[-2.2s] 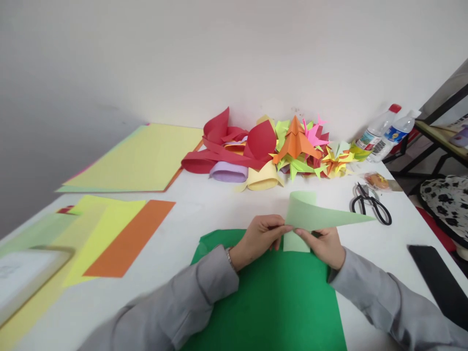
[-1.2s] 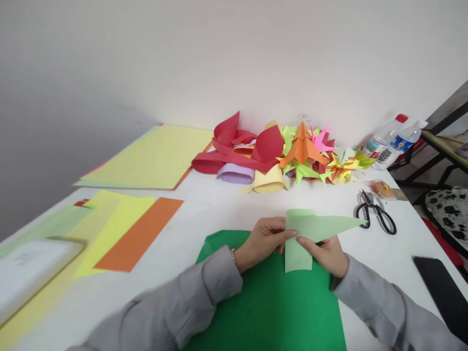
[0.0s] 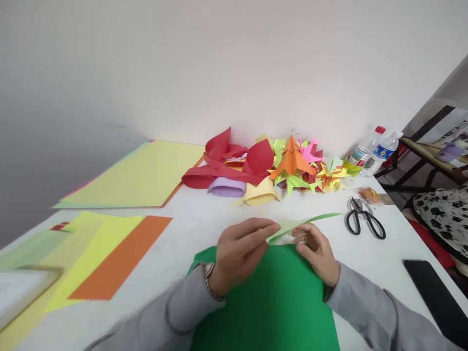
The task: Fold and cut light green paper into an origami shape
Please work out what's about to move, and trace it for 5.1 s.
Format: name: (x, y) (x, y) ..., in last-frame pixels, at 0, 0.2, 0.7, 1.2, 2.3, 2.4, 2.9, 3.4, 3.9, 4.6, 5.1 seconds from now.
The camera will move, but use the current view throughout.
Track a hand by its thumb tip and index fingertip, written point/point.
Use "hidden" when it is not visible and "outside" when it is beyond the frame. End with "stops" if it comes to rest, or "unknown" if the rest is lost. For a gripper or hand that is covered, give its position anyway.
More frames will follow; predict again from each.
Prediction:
light green folded paper: (289, 229) (281, 223) (283, 220) (281, 220) (280, 219) (279, 219) (282, 217) (284, 219) stops
left hand: (270, 236)/(282, 235) (270, 254)/(287, 243) (275, 258)/(291, 249) (277, 255)/(288, 250) (293, 246)/(288, 253) (293, 246)/(288, 252) (292, 245)/(289, 253) (294, 246)/(290, 256) (295, 246)/(290, 256) (297, 250)/(288, 264) (297, 250)/(285, 265)
right hand: (298, 247)/(295, 237) (320, 239)/(300, 249) (301, 232)/(307, 251) (298, 238)/(303, 250) (299, 234)/(296, 239) (296, 237)/(296, 240) (306, 229)/(300, 234) (307, 223)/(304, 229) (295, 236)/(296, 236) (299, 234)/(299, 231) (298, 235)/(296, 233)

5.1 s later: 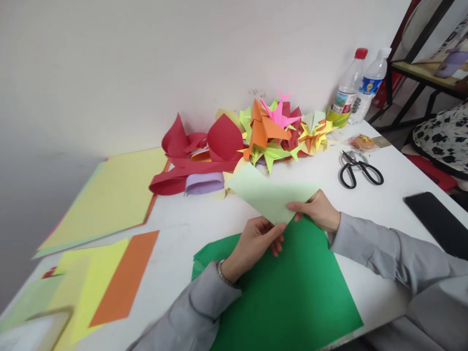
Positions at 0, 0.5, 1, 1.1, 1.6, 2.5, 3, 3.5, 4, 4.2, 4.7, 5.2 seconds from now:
light green folded paper: (272, 195) (270, 197) (273, 197) (272, 197) (273, 201) (274, 206) (273, 206) (274, 205) (274, 204) (271, 195) (287, 193) (282, 189)
left hand: (289, 223)/(282, 239) (287, 221)/(282, 242) (281, 218)/(277, 237) (280, 217)/(276, 236) (277, 212)/(273, 236) (264, 205)/(262, 233) (255, 201)/(256, 227) (238, 199)/(242, 218) (251, 203)/(250, 221) (250, 201)/(253, 217) (271, 213)/(269, 213) (277, 216)/(272, 215)
right hand: (287, 208)/(287, 205) (288, 204)/(287, 208) (284, 213)/(292, 212) (284, 214)/(291, 212) (285, 217)/(287, 211) (286, 221)/(291, 216) (286, 220)/(293, 218) (286, 218)/(296, 220) (286, 216)/(299, 221) (290, 206)/(297, 213) (288, 213)/(301, 218) (286, 216)/(291, 210)

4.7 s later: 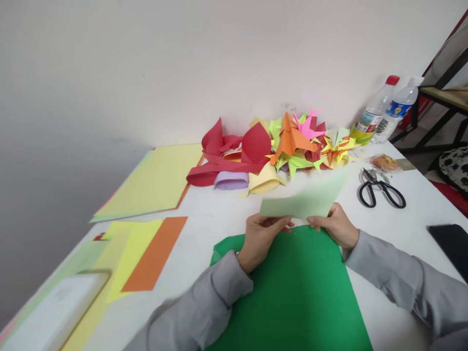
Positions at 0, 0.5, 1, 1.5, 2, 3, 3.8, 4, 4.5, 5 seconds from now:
light green folded paper: (307, 202) (303, 197) (306, 201) (303, 199) (296, 199) (306, 198) (308, 193) (309, 192) (312, 189) (313, 189)
left hand: (291, 218)/(288, 218) (296, 222)/(290, 220) (301, 228)/(296, 217) (300, 224)/(294, 221) (295, 222)/(286, 219) (303, 224)/(297, 222) (297, 220)/(292, 220) (296, 219)/(291, 214) (294, 217)/(287, 213) (285, 209)/(282, 211)
right hand: (306, 221)/(318, 228) (305, 224)/(309, 218) (301, 228)/(303, 219) (304, 221)/(311, 218) (310, 209)/(310, 209) (301, 225)/(300, 225) (305, 213)/(309, 222) (307, 211)/(311, 220) (309, 207)/(312, 218) (311, 204)/(314, 213)

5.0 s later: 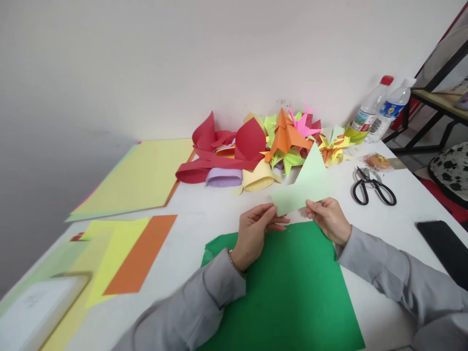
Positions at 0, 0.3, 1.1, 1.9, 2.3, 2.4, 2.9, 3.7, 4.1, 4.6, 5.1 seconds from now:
light green folded paper: (308, 186) (309, 185) (314, 199) (298, 198) (297, 198) (293, 196) (289, 193) (292, 198) (295, 203) (292, 202) (290, 201)
left hand: (279, 207)/(276, 209) (281, 210)/(278, 208) (300, 227)/(293, 226) (285, 222)/(273, 232) (287, 220)/(277, 229) (284, 219)/(275, 225) (280, 216)/(273, 216) (291, 216)/(290, 221) (293, 220)/(286, 237) (290, 219)/(283, 234) (287, 216)/(280, 232)
right hand: (306, 202)/(309, 210) (306, 202)/(309, 211) (293, 227)/(294, 226) (303, 215)/(313, 221) (303, 217)/(312, 220) (304, 213)/(315, 218) (309, 204)/(318, 210) (299, 221)/(297, 222) (297, 226)/(294, 225) (299, 224)/(294, 218) (297, 223)/(307, 222)

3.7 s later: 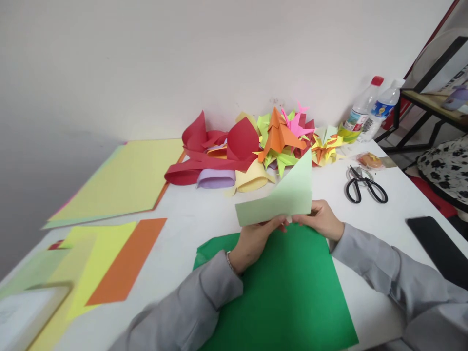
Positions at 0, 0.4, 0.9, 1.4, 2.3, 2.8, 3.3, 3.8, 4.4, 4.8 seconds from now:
light green folded paper: (286, 198) (289, 203) (286, 202) (284, 201) (281, 199) (289, 206) (295, 198) (296, 196) stops
left hand: (285, 216)/(284, 221) (287, 220)/(280, 237) (284, 219)/(277, 235) (281, 217)/(274, 232) (283, 216)/(275, 228) (288, 222)/(281, 234) (277, 214)/(269, 213) (269, 208)/(263, 205) (262, 202)/(259, 197) (258, 200)/(262, 195)
right hand: (293, 221)/(291, 222) (291, 226)/(288, 225) (293, 224)/(288, 218) (291, 223)/(301, 222) (296, 214)/(304, 212) (291, 226)/(293, 226) (294, 220)/(305, 225) (296, 217)/(307, 223) stops

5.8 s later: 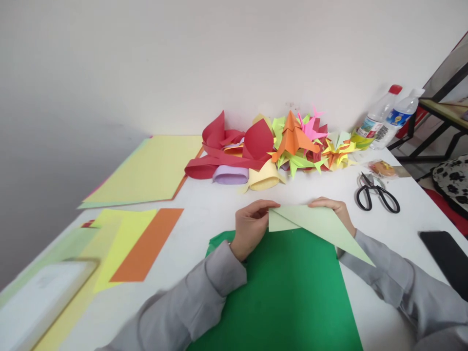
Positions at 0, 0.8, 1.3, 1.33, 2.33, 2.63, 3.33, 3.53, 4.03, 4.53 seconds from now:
light green folded paper: (318, 223) (320, 218) (316, 227) (316, 227) (312, 202) (308, 203) (314, 204) (316, 201) (317, 198) (315, 194)
left hand: (278, 212)/(278, 207) (275, 204)/(274, 201) (277, 205)/(275, 203) (277, 206)/(275, 202) (300, 220)/(294, 234) (300, 223)/(296, 236) (298, 225)/(289, 235) (297, 223)/(286, 233) (293, 219)/(279, 227) (291, 218)/(275, 225)
right hand: (312, 219)/(309, 208) (313, 218)/(311, 206) (310, 220)/(308, 209) (310, 220)/(307, 209) (296, 222)/(300, 235) (299, 222)/(306, 235) (303, 221)/(313, 235) (305, 220)/(314, 231) (308, 214)/(318, 228) (311, 210)/(321, 224)

